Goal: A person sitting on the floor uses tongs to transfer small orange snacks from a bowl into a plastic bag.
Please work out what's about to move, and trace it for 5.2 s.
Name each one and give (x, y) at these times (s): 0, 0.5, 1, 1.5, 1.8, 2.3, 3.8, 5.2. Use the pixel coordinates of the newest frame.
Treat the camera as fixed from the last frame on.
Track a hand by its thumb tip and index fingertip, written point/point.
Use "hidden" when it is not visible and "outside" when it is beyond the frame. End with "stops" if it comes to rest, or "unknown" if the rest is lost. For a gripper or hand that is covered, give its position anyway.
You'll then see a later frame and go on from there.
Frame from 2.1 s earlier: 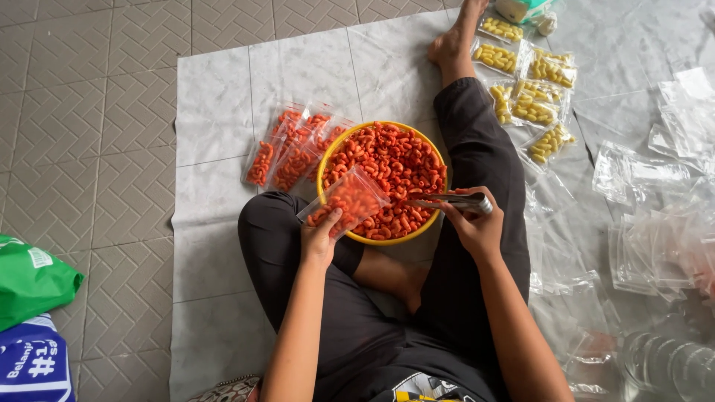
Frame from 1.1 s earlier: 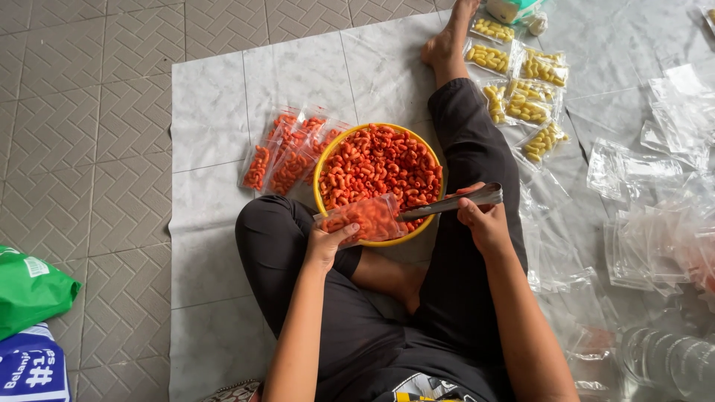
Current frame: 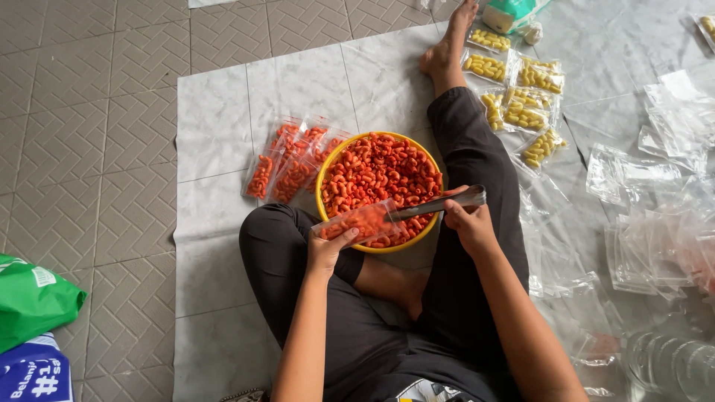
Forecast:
metal tongs: (437, 205) (465, 222) (457, 223) (464, 207) (462, 212) (428, 221) (448, 224) (428, 214)
left hand: (357, 229)/(348, 216) (343, 221)/(336, 215) (344, 219)/(338, 215) (357, 229)/(350, 218) (360, 230)/(353, 219) (368, 240)/(362, 225) (345, 220)/(337, 215) (358, 232)/(349, 221)
right hand: (445, 201)/(445, 195) (456, 217)/(468, 216) (445, 219)/(462, 216) (481, 204)/(478, 201) (480, 206)/(473, 201) (423, 222)/(431, 210) (432, 222)/(448, 218) (427, 212)/(433, 201)

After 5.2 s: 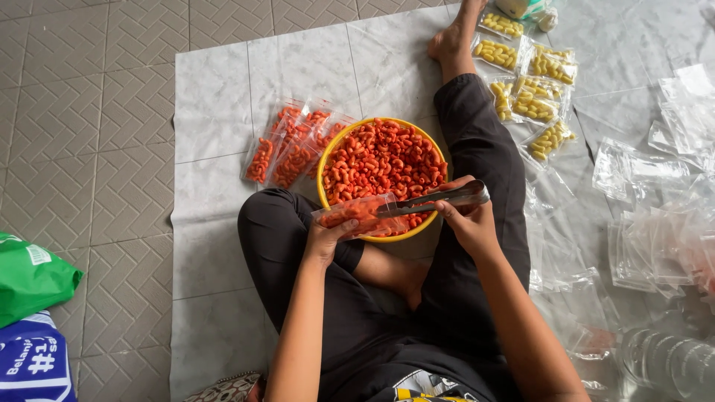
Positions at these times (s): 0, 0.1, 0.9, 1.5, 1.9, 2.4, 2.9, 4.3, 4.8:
metal tongs: (433, 202) (434, 202) (466, 200) (474, 203) (474, 206) (463, 211) (462, 205) (462, 199) (435, 198)
clear plastic bag of orange snacks: (357, 214) (357, 214) (346, 203) (348, 203) (349, 202) (350, 203) (350, 203) (362, 213) (359, 213)
left hand: (360, 219)/(351, 208) (360, 219)/(351, 206) (341, 209)/(332, 206) (343, 210)/(334, 208) (344, 208)/(335, 209) (345, 208)/(336, 209) (344, 208)/(335, 208) (357, 219)/(349, 211) (358, 217)/(352, 210)
right hand: (433, 200)/(439, 189) (434, 200)/(440, 189) (453, 204)/(475, 192) (458, 206)/(480, 197) (463, 208)/(482, 202) (443, 211)/(467, 203) (444, 206)/(466, 200) (481, 193)/(475, 188) (441, 195)/(445, 186)

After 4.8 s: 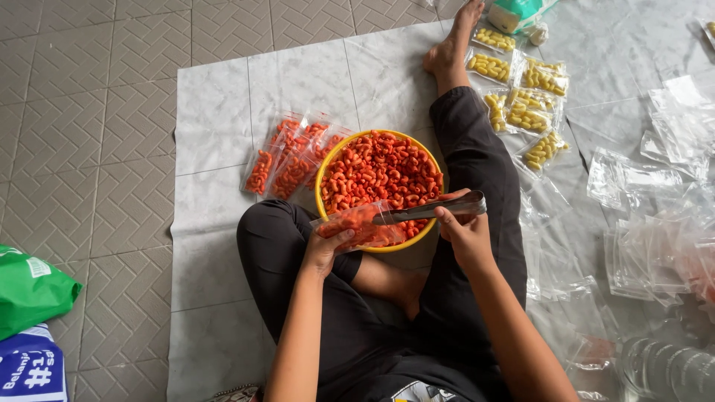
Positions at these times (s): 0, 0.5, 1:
metal tongs: (430, 210) (465, 204) (464, 208)
left hand: (355, 229)/(350, 223) (350, 226)/(343, 223) (339, 225)/(339, 217)
right hand: (436, 207)/(440, 198) (483, 204)/(482, 194) (450, 215)/(468, 201)

